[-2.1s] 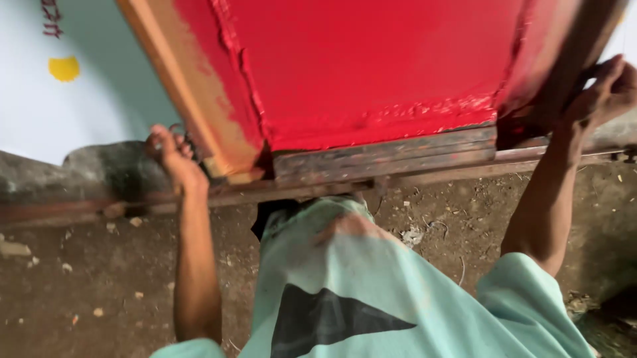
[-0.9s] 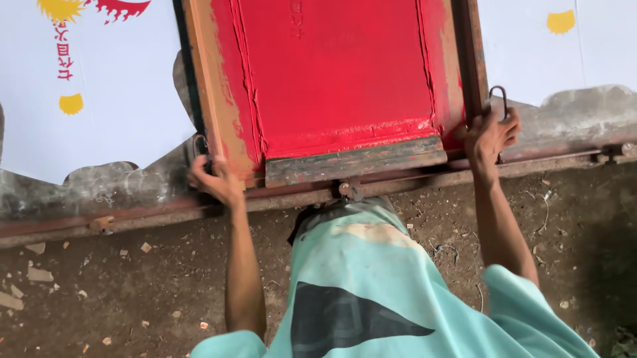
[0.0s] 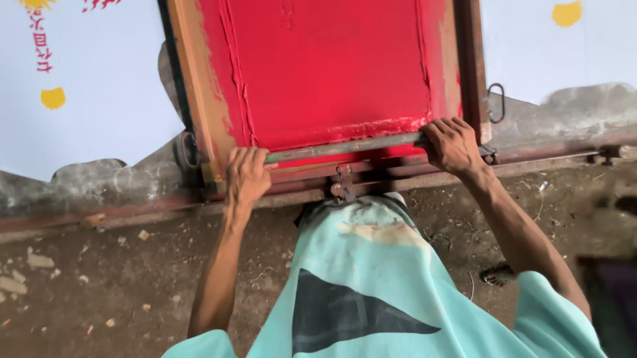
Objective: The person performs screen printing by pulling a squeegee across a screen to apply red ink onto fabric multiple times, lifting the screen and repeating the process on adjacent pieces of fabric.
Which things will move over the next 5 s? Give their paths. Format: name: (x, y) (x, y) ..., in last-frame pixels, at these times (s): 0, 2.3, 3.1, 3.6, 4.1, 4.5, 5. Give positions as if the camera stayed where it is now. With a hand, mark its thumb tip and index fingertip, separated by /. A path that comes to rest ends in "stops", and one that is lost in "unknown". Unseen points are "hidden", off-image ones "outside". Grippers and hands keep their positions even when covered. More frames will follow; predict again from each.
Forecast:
long wooden squeegee: (346, 147) outside (328, 59) outside outside (327, 72) (342, 157)
left hand: (273, 162)/(267, 155) outside (267, 53)/(248, 51) unknown
right hand: (418, 140)/(424, 133) outside (398, 43)/(406, 39) unknown

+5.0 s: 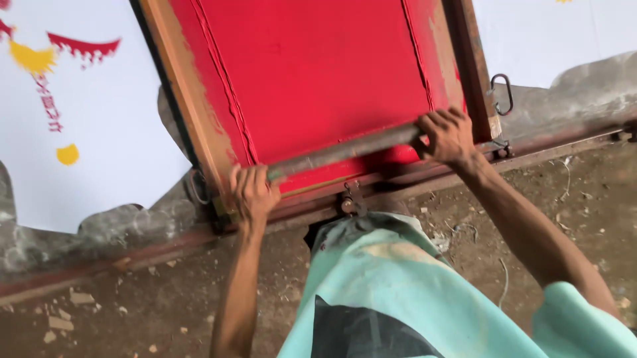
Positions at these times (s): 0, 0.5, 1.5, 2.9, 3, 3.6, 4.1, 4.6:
wooden printing screen with red ink: (309, 60) (294, 31) (321, 45) outside outside outside (307, 42) (307, 42)
long wooden squeegee: (345, 151) (357, 188) (342, 179) (363, 153) (371, 146) (388, 122) (335, 143) (307, 150)
left hand: (285, 176)/(265, 169) (223, 186)/(209, 185) (132, 192)/(153, 188) (230, 180)/(210, 179) (237, 175)/(216, 172) (252, 157)/(233, 155) (223, 173)/(203, 168) (240, 174)/(233, 170)
right hand: (415, 139)/(420, 127) (463, 128)/(478, 112) (560, 36)/(543, 56) (476, 111)/(503, 94) (475, 118)/(503, 103) (442, 175)/(463, 154) (411, 137)/(403, 124) (373, 137)/(379, 131)

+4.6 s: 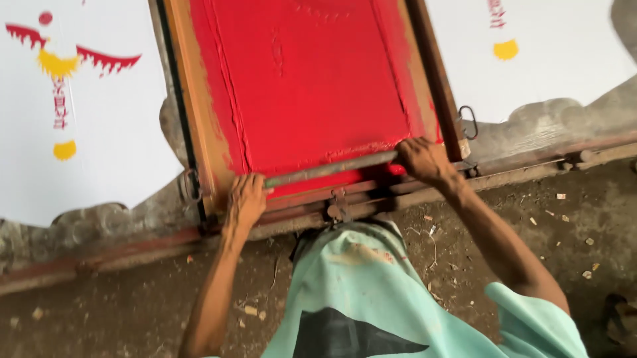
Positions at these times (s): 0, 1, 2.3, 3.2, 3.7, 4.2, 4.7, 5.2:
long wooden squeegee: (333, 169) (321, 154) outside (363, 122) (337, 43) outside (348, 94) (350, 181)
left hand: (268, 187)/(262, 181) (254, 178)/(249, 171) outside (300, 125)/(289, 121) unknown
right hand: (396, 160)/(401, 155) (390, 144)/(391, 138) outside (426, 108)/(432, 104) unknown

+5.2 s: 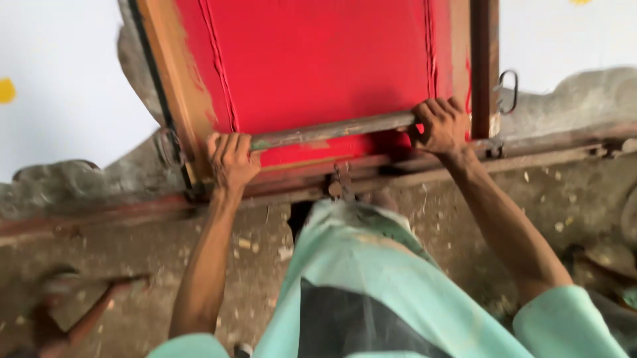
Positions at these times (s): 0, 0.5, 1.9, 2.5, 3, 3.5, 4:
wooden printing screen with red ink: (323, 55) (323, 55) (341, 45) (327, 18) (334, 20) (315, 30) (315, 30)
long wooden squeegee: (333, 130) (320, 157) (366, 161) (360, 160) (356, 169) (358, 155) (360, 145)
left hand: (253, 151)/(247, 143) (253, 177)/(236, 163) (112, 104)/(122, 118) (146, 126)/(144, 132) (164, 161)/(143, 159) (276, 170)/(270, 156) (273, 152)/(270, 143)
right hand: (410, 130)/(416, 117) (383, 161)/(396, 136) (569, 78)/(555, 86) (512, 83)/(506, 81) (483, 137)/(501, 129) (435, 154)/(434, 141) (431, 142)/(434, 129)

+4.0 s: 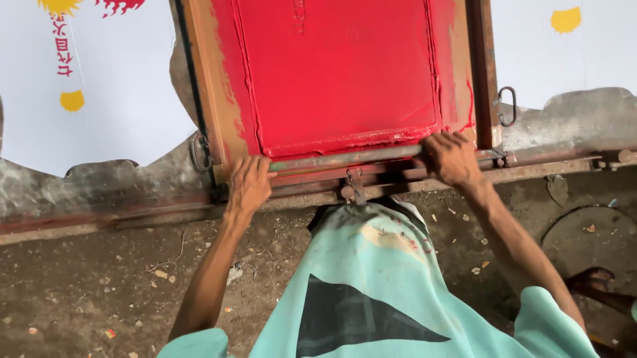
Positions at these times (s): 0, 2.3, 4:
long wooden squeegee: (346, 159) outside outside
left hand: (272, 168)/(268, 162) outside outside
right hand: (419, 152)/(423, 140) outside outside

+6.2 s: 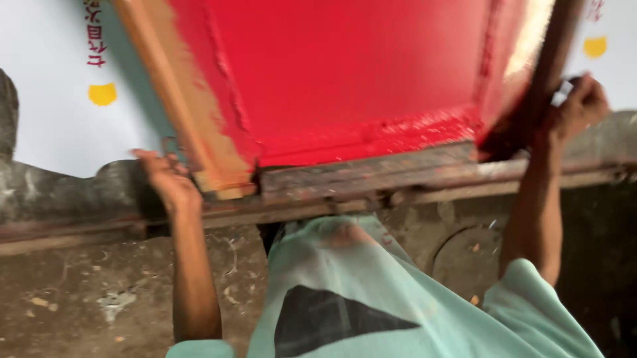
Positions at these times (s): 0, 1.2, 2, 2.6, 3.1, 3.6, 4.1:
wooden printing screen with red ink: (353, 60) (338, 46) (324, 52) stops
long wooden squeegee: (368, 172) (351, 171) (345, 149) (347, 143) (342, 135) outside outside
left hand: (132, 154)/(151, 149) (211, 168)/(199, 167) (276, 162)/(269, 156) (282, 154)/(273, 151) (266, 144)/(270, 129) outside outside
right hand: (582, 81)/(561, 98) (473, 122)/(484, 115) (410, 149)/(419, 137) (418, 131)/(419, 125) (418, 141)/(412, 111) outside outside

